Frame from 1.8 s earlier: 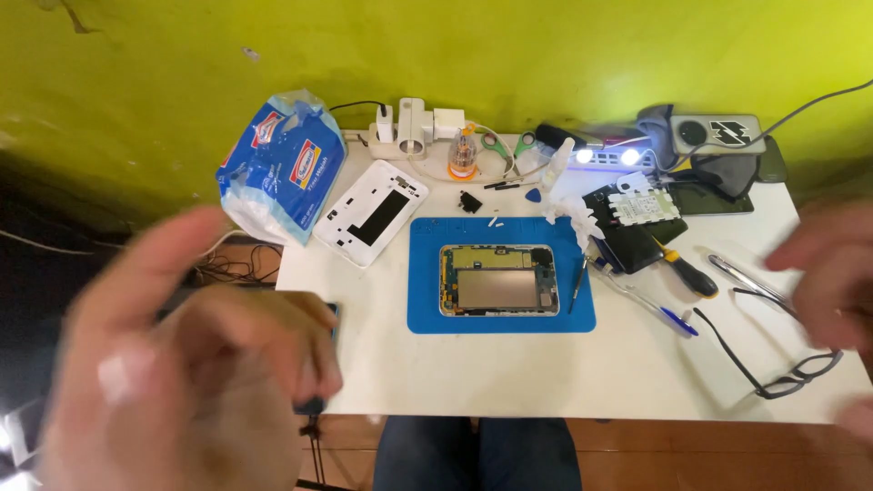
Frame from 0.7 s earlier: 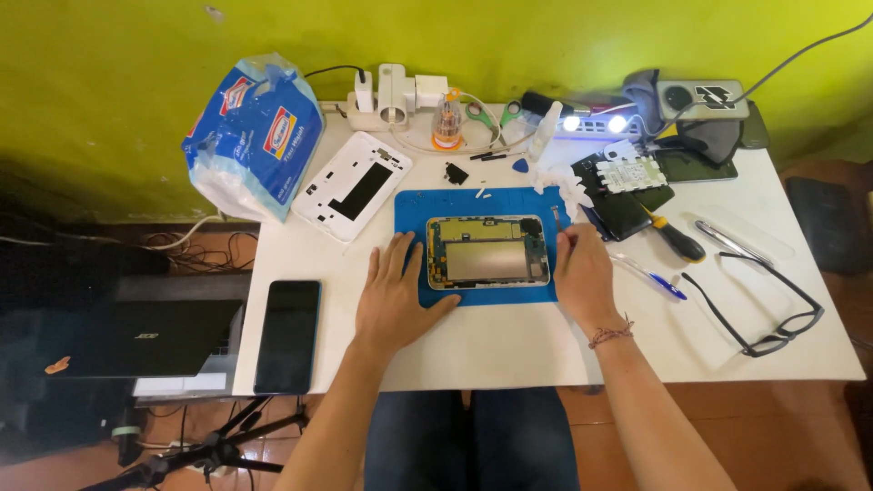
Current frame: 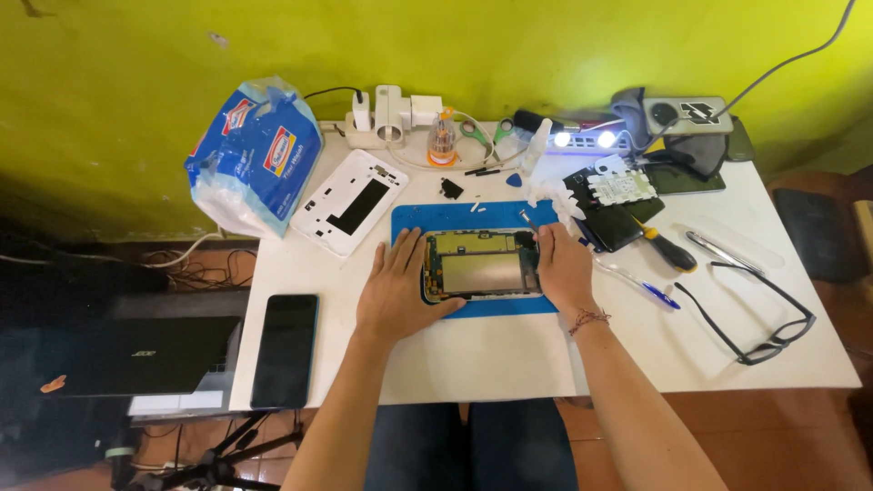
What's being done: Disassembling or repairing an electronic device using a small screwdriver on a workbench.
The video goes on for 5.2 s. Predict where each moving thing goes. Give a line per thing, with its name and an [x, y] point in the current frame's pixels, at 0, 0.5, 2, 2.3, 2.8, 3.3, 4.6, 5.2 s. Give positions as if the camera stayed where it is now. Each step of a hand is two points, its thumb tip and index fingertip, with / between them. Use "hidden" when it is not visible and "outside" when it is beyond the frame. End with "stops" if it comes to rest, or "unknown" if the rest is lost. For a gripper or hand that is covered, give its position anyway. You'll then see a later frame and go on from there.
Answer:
small precision screwdriver: [529, 221] [537, 223] [552, 223] [554, 221] [576, 225] [460, 176] [427, 179] [433, 181]
left hand: [461, 302]/[424, 238] [463, 302]/[424, 239] [465, 301]/[422, 241] [463, 300]/[422, 240] [465, 302]/[423, 239] [439, 260]/[415, 231] [416, 238]/[408, 224] [405, 229]/[413, 223]
right hand: [543, 228]/[537, 240] [548, 224]/[545, 251] [548, 230]/[551, 241] [550, 230]/[552, 236] [577, 227]/[566, 235] [466, 179]/[458, 185] [438, 182]/[433, 191] [440, 185]/[438, 190]

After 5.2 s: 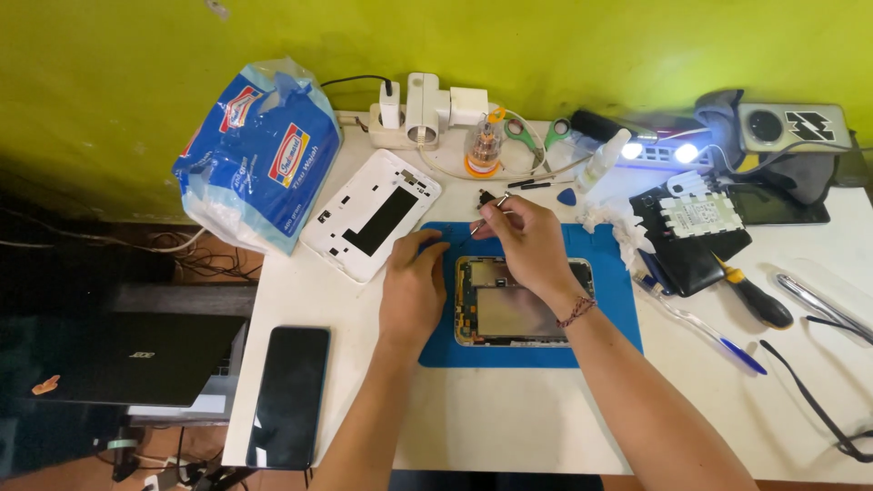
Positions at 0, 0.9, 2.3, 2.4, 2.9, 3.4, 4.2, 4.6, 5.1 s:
left hand: [436, 253]/[445, 246] [444, 252]/[441, 238] [442, 250]/[443, 248] [442, 250]/[442, 248] [439, 250]/[437, 248] [437, 241]/[435, 239] [462, 256]/[461, 241] [467, 249]/[463, 244] [460, 244]/[460, 246]

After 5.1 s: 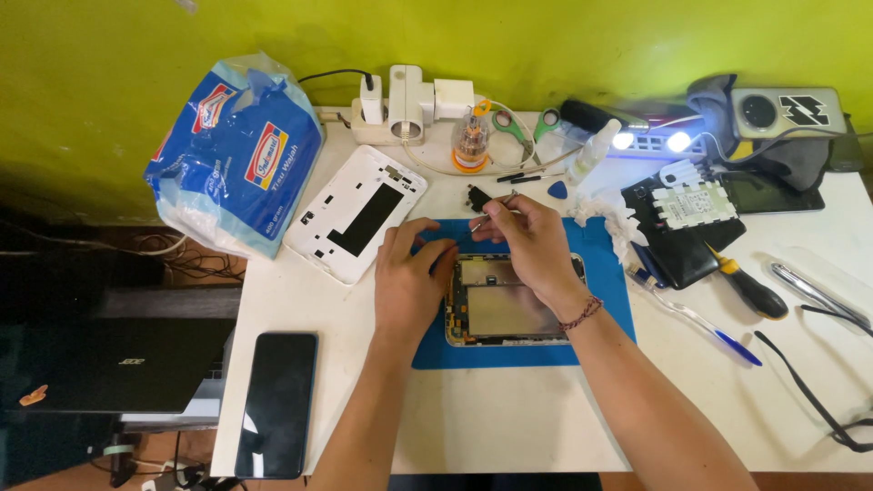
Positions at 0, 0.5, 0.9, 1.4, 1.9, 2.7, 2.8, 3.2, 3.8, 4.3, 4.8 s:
small precision screwdriver: [487, 215] [490, 216] [490, 217] [487, 218] [486, 220] [486, 219] [487, 218] [505, 234] [507, 237] stops
left hand: [449, 244]/[449, 246] [453, 244]/[451, 247] [447, 240]/[448, 245] [448, 242]/[450, 245] [449, 242]/[451, 247] [458, 247]/[445, 240] [453, 248]/[446, 241] [452, 264]/[461, 253] [481, 276]/[472, 258] stops
right hand: [489, 206]/[480, 213] [494, 204]/[482, 211] [492, 204]/[482, 211] [486, 205]/[480, 213] [485, 206]/[478, 217] [484, 209]/[480, 218] [488, 206]/[484, 216] [511, 220]/[504, 224] [511, 225]/[509, 230] [509, 228]/[507, 232] [502, 234]/[493, 235]

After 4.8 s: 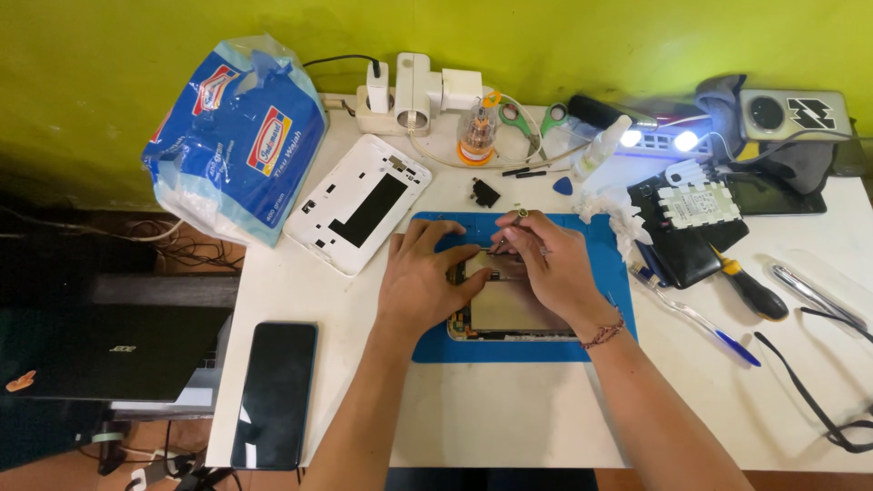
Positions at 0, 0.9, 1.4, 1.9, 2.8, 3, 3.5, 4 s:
right hand: [508, 227]/[498, 227] [503, 232]/[497, 202] [506, 227]/[502, 210] [501, 228]/[498, 212] [511, 233]/[512, 210] [520, 231]/[521, 198] [508, 236]/[508, 207] [505, 235]/[505, 210]

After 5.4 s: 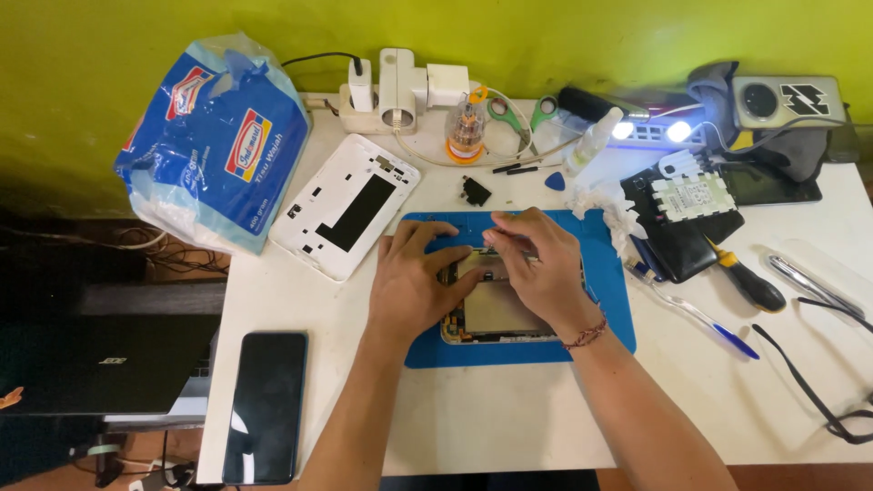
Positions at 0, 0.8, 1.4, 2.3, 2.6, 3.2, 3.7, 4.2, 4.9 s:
blue smartphone with white lettering: [266, 406] [266, 406] [266, 406] [266, 406] [266, 406] [266, 406] [266, 406] [266, 406] [265, 385]
left hand: [478, 267]/[469, 250] [479, 266]/[468, 249] [476, 266]/[467, 250] [475, 268]/[468, 251] [477, 266]/[467, 250] [464, 255]/[464, 241] [444, 247]/[450, 238] [406, 278]/[412, 270] [302, 370]/[225, 332]
right hand: [490, 231]/[495, 216] [495, 229]/[499, 209] [494, 231]/[495, 208] [487, 234]/[500, 216] [495, 231]/[510, 207] [512, 220]/[500, 216] [502, 233]/[492, 231] [443, 282]/[440, 276] [332, 405]/[344, 386]

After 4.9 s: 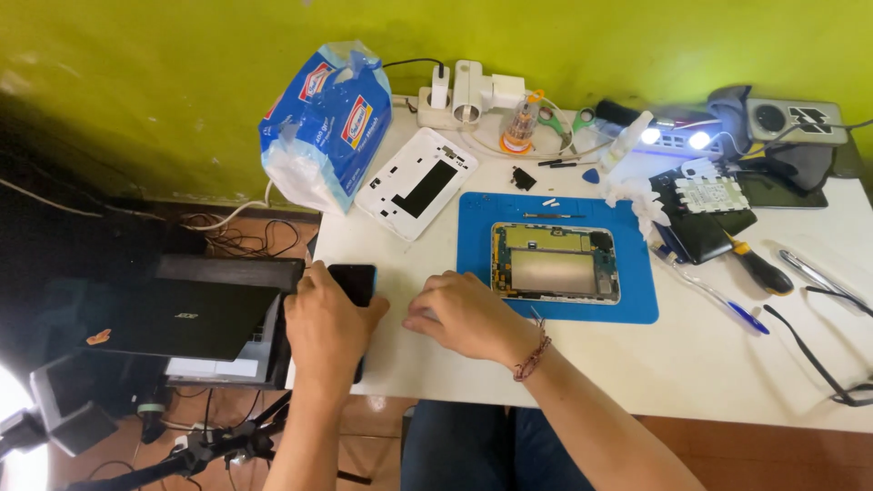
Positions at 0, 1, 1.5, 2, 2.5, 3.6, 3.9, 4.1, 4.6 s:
small precision screwdriver: [551, 215] [551, 215] [551, 215] [551, 215] [551, 215] [551, 215] [551, 215] [555, 214] [552, 182]
blue smartphone with white lettering: [344, 316] [626, 208] [829, 185] [806, 121] [798, 117] [800, 110] stops
left hand: [374, 308]/[317, 271] [601, 199]/[591, 163] [786, 203]/[753, 192] [789, 255]/[790, 232] [765, 238]/[776, 226] [552, 205]/[561, 196] [509, 200]/[519, 190] [484, 187]/[490, 171] [467, 181]/[465, 166]
right hand: [407, 325]/[413, 317] [652, 216]/[647, 221] [817, 193]/[814, 198] [808, 120]/[805, 134] [795, 119]/[792, 137] [728, 193]/[728, 225] [586, 201]/[581, 198] [562, 208]/[564, 208] [540, 179]/[535, 176]

